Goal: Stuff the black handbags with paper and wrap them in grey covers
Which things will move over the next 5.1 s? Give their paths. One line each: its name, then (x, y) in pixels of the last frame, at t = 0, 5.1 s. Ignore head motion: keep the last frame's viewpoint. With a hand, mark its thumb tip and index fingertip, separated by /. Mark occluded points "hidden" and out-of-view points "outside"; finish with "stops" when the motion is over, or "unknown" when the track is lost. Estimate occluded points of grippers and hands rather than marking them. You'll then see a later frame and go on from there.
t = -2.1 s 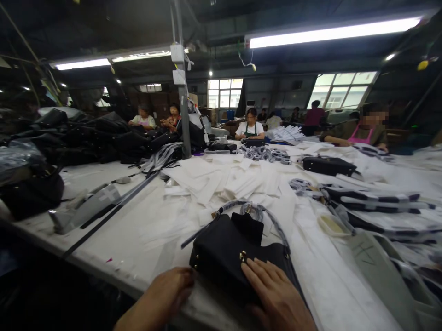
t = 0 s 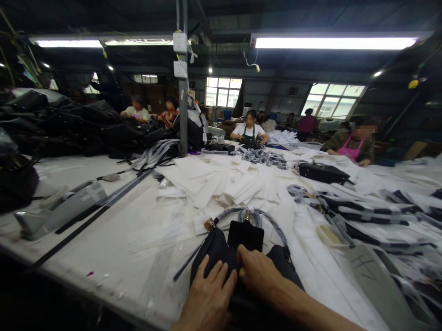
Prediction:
black handbag with gold clasp: (244, 279) (230, 241)
translucent grey-white cover sheet: (193, 175) (194, 184)
right hand: (249, 273)/(241, 265) (205, 203)/(204, 197)

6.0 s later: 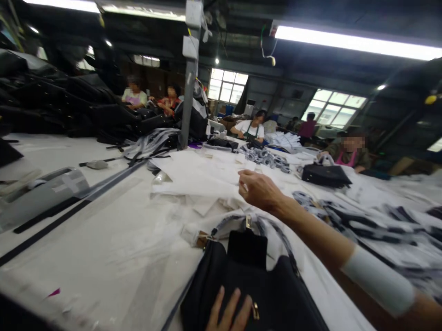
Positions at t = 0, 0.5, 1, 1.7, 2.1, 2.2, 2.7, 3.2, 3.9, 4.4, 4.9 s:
black handbag with gold clasp: (239, 272) (255, 322) (265, 321) (259, 308) (261, 313) (261, 314) (260, 311) (262, 313) (259, 308) stops
translucent grey-white cover sheet: (204, 177) (269, 310) (268, 308) (267, 305) (263, 310) (263, 312) (262, 311) (263, 313) (261, 307) (262, 302) (261, 303)
right hand: (242, 190)/(240, 191) outside unknown

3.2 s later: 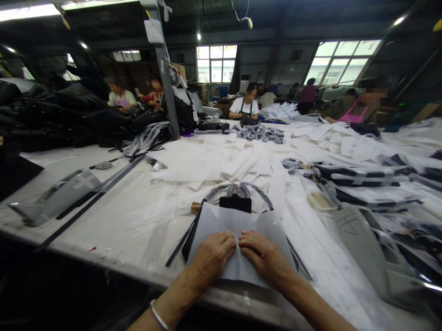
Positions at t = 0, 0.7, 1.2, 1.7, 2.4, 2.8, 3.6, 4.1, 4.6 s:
left hand: (232, 248)/(238, 247) (237, 252)/(238, 245) (234, 248)/(239, 242) (235, 248)/(238, 247) (245, 271)/(246, 254) (233, 246)/(235, 233) (232, 233)/(224, 218) (215, 224)/(219, 217) (229, 242)/(240, 244)
right hand: (242, 250)/(234, 246) (241, 244)/(234, 242) (242, 246)/(235, 243) (241, 246)/(236, 246) (250, 225)/(245, 228) (233, 231)/(225, 222) (246, 209)/(253, 192) (240, 217)/(243, 227) (234, 229)/(242, 232)

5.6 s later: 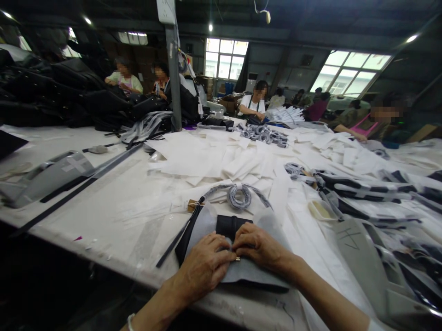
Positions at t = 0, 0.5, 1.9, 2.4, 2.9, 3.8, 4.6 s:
black handbag with gold clasp: (233, 248) (234, 245) (233, 245) (230, 240) (234, 246) (232, 248) (234, 250)
translucent grey-white cover sheet: (235, 254) (235, 250) (235, 247) (232, 242) (237, 249) (234, 252) (235, 254)
folded white foam pad: hidden (279, 196) (279, 196) (279, 196) (279, 196) (234, 248) (236, 256)
left hand: (227, 262)/(239, 258) (226, 262)/(232, 264) (236, 283)/(249, 254) unknown
right hand: (233, 252)/(232, 253) (235, 246)/(238, 250) (243, 231)/(246, 211) (244, 258)/(240, 232) (278, 200)/(283, 197) (257, 264)/(240, 249) (246, 272)/(236, 259)

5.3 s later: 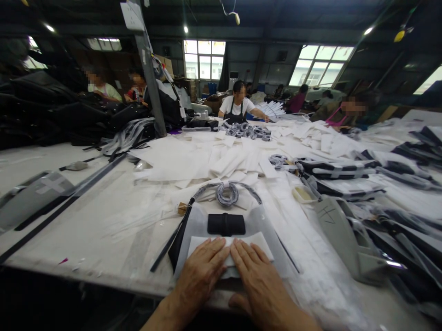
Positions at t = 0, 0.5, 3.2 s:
translucent grey-white cover sheet: (226, 246) (227, 249) (230, 235)
folded white foam pad: (229, 253) (226, 251) (228, 242)
left hand: (223, 264)/(231, 249) (226, 273)/(235, 253) (224, 262)/(237, 248)
right hand: (228, 292)/(229, 249) (242, 287)/(233, 249) unknown

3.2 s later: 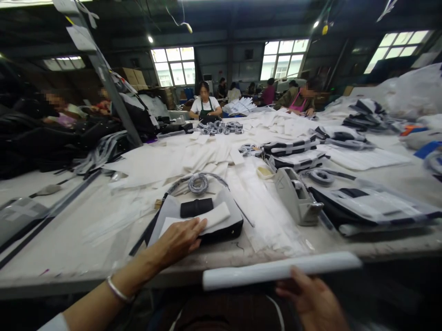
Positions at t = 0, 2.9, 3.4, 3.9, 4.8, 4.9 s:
black handbag with gold clasp: (198, 221) hidden hidden (182, 215) (169, 201) (166, 201)
translucent grey-white cover sheet: (197, 216) hidden hidden (169, 209) (159, 187) (156, 187)
folded white foam pad: (197, 222) hidden hidden (161, 216) (153, 196) (150, 197)
long translucent wrapping strip: (259, 210) (259, 210) (259, 210) (259, 210) (242, 207) (240, 207)

